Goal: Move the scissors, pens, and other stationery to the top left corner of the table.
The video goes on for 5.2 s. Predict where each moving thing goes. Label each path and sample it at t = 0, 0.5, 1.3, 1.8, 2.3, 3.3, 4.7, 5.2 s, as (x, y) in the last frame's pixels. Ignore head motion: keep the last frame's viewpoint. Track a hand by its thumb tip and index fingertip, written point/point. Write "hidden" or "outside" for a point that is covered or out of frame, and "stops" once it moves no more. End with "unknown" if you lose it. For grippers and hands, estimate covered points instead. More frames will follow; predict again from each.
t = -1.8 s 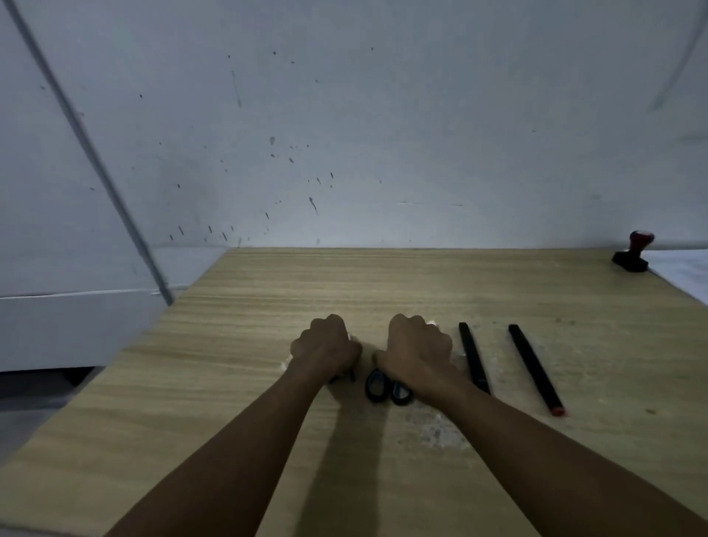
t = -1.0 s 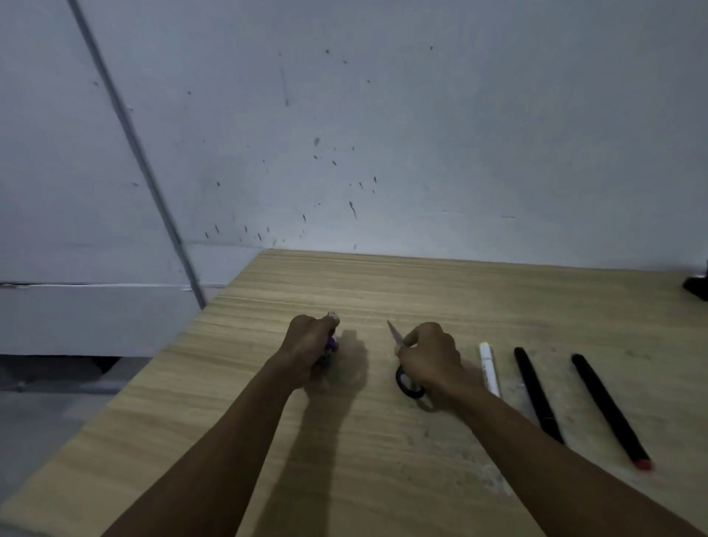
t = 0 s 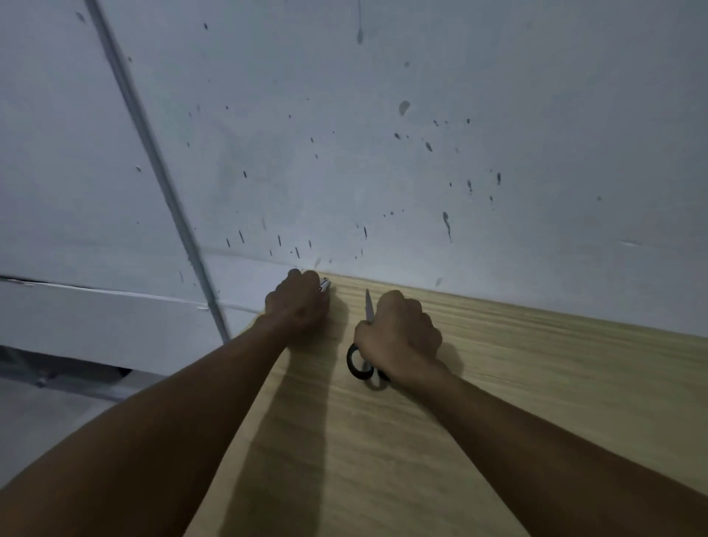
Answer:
small metal and purple stapler: (323, 288) (317, 290) (308, 292) stops
scissors with blue-black handles: (368, 341) (371, 329) (353, 297) (357, 298) (350, 300) (339, 322) stops
white marker with yellow end: outside outside outside outside outside outside (419, 408) (386, 306)
black marker with red end: outside outside outside outside outside outside outside (441, 352)
left hand: (323, 281)/(311, 291) (330, 269)/(319, 257) (351, 317)/(341, 303) (357, 311)/(348, 292) (348, 315)/(346, 309) outside (415, 402)/(402, 412) (381, 311)/(371, 299)
right hand: (368, 321)/(377, 314) (361, 313)/(378, 310) (396, 318)/(409, 324) (421, 337)/(431, 342) (431, 353)/(435, 341) outside (582, 518)/(610, 507) (430, 341)/(450, 329)

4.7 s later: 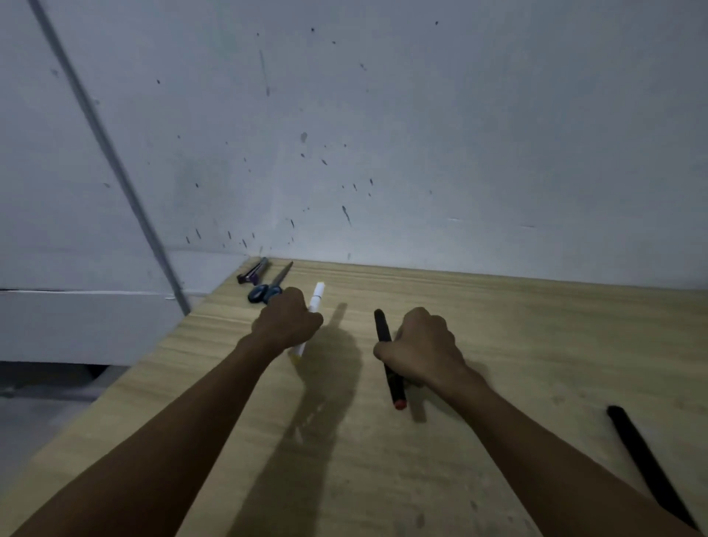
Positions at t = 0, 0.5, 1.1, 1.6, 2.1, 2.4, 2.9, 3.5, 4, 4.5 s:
white marker with yellow end: (310, 318) (303, 271) (301, 277) (302, 277) (303, 273) (304, 271) (304, 274) stops
black marker with red end: (389, 359) (333, 294) (324, 282) (321, 279) (320, 276) (320, 275) (325, 279) (331, 285) stops
black marker with red end: (653, 468) (653, 468) (653, 468) (653, 468) (653, 468) (653, 468) (653, 468) (631, 482) (573, 437) (447, 371)
left hand: (312, 319)/(299, 321) (302, 277)/(294, 268) (306, 278)/(296, 268) (309, 276)/(294, 268) (310, 279)/(294, 270) (309, 281)/(294, 270) (342, 268)/(340, 263) (489, 376)/(491, 366) (542, 394)/(536, 406) (452, 343)/(451, 361)
right hand: (382, 353)/(397, 347) (331, 290)/(342, 280) (320, 279)/(330, 272) (320, 273)/(333, 271) (317, 289)/(326, 275) (314, 289)/(325, 278) (365, 296)/(375, 286) (592, 404)/(623, 403) (566, 428)/(590, 449) (475, 399)/(493, 396)

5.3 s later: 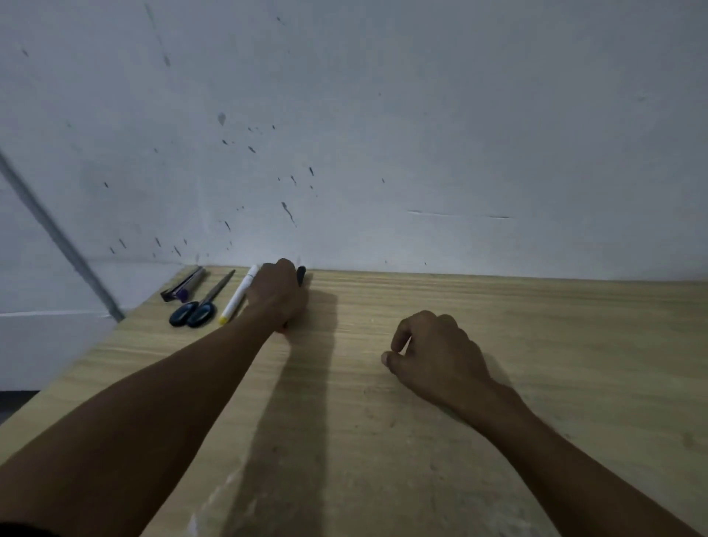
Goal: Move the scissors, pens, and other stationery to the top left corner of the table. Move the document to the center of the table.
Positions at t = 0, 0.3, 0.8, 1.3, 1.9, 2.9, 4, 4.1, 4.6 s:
black marker with red end: (295, 292) (296, 289) (301, 278) (294, 296) stops
left hand: (298, 278)/(289, 287) (300, 275)/(291, 282) (307, 289)/(296, 286) (470, 338)/(467, 323) outside outside outside outside outside
right hand: (379, 351)/(394, 344) (387, 345)/(402, 345) (402, 345)/(417, 342) (565, 404)/(585, 401) outside outside outside outside outside

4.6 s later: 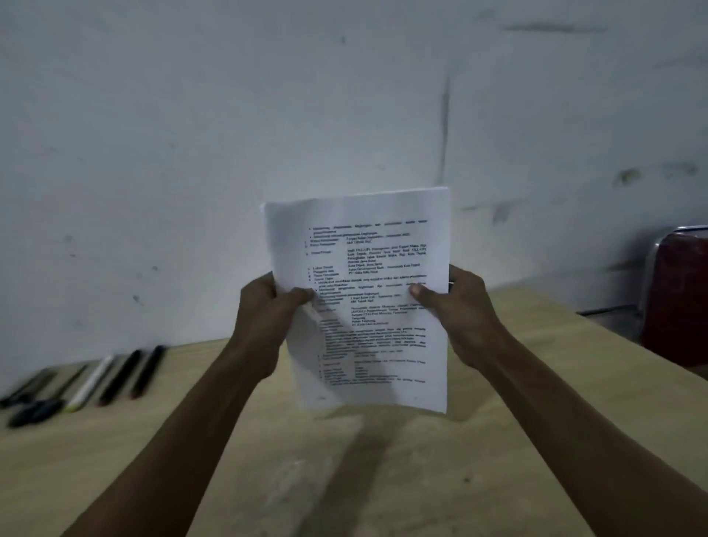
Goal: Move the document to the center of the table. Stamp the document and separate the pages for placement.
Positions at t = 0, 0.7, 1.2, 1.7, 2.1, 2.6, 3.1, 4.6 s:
printed white paper document: (365, 301) (292, 348) (298, 440) (299, 489) (300, 490) (298, 485) (295, 488) (286, 501)
left hand: (311, 292)/(313, 279) (200, 365)/(203, 349) (201, 451)/(203, 445) (197, 517)/(173, 499) (197, 517)/(176, 498) (198, 509)/(172, 492) (197, 501)/(173, 496) (395, 342)/(395, 328)
right hand: (412, 288)/(409, 269) (306, 366)/(305, 349) (311, 443)/(299, 422) (306, 508)/(327, 472) (301, 504)/(336, 471) (311, 505)/(339, 476) (315, 500)/(338, 473) (446, 309)/(460, 313)

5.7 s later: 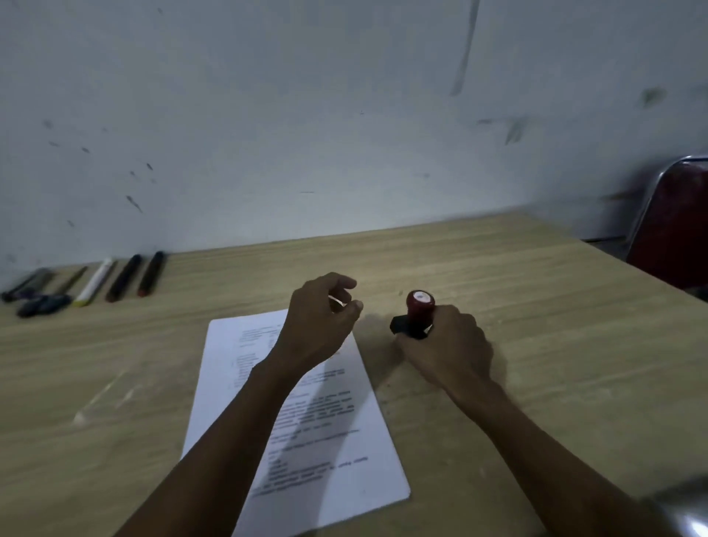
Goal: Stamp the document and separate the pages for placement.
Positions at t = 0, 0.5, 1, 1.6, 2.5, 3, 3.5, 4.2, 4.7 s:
rubber stamp with red handle: (416, 317) (406, 349) (408, 336) (409, 346) (468, 334) (461, 337) (408, 335) (316, 387) (343, 425)
black stamp cap: (406, 331) (401, 363) (386, 347) (377, 346) (405, 357) (405, 362) (399, 370) stops
left hand: (359, 299)/(357, 285) (344, 339)/(342, 320) (404, 382)/(385, 315) (402, 366)/(395, 330) (428, 377)/(404, 331) (434, 378)/(399, 317) (406, 357)/(392, 306) (339, 406)/(316, 331) (315, 433)/(312, 386)
right hand: (397, 329)/(420, 324) (391, 348)/(415, 353) (382, 329)/(389, 343) (383, 341)/(379, 344) (435, 325)/(445, 336) (425, 332)/(435, 341) (389, 326)/(393, 330) (312, 356)/(321, 345) (346, 386)/(354, 380)

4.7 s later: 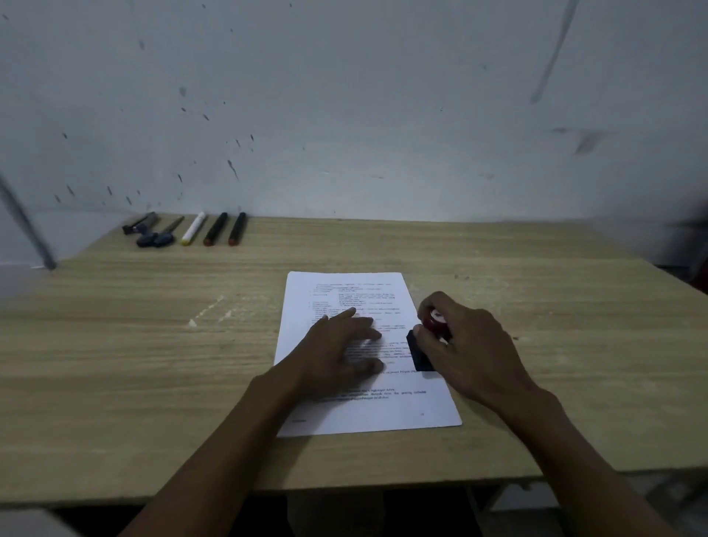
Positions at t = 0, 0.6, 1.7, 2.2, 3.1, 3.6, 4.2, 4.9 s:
rubber stamp with red handle: (429, 334) (431, 344) (426, 348) (424, 349) (491, 310) (472, 307) (463, 307) (463, 308)
left hand: (381, 363)/(380, 329) (381, 361)/(379, 329) (381, 361)/(379, 329) (380, 361)/(378, 329) (380, 363)/(377, 332) (381, 361)/(379, 330) (381, 362)/(379, 331) (304, 325)/(283, 317)
right hand: (418, 324)/(426, 320) (419, 336)/(422, 297) (412, 341)/(411, 301) (413, 342)/(409, 304) (487, 293)/(510, 291) (456, 293)/(469, 275) (445, 308)/(487, 274) (411, 356)/(430, 347)

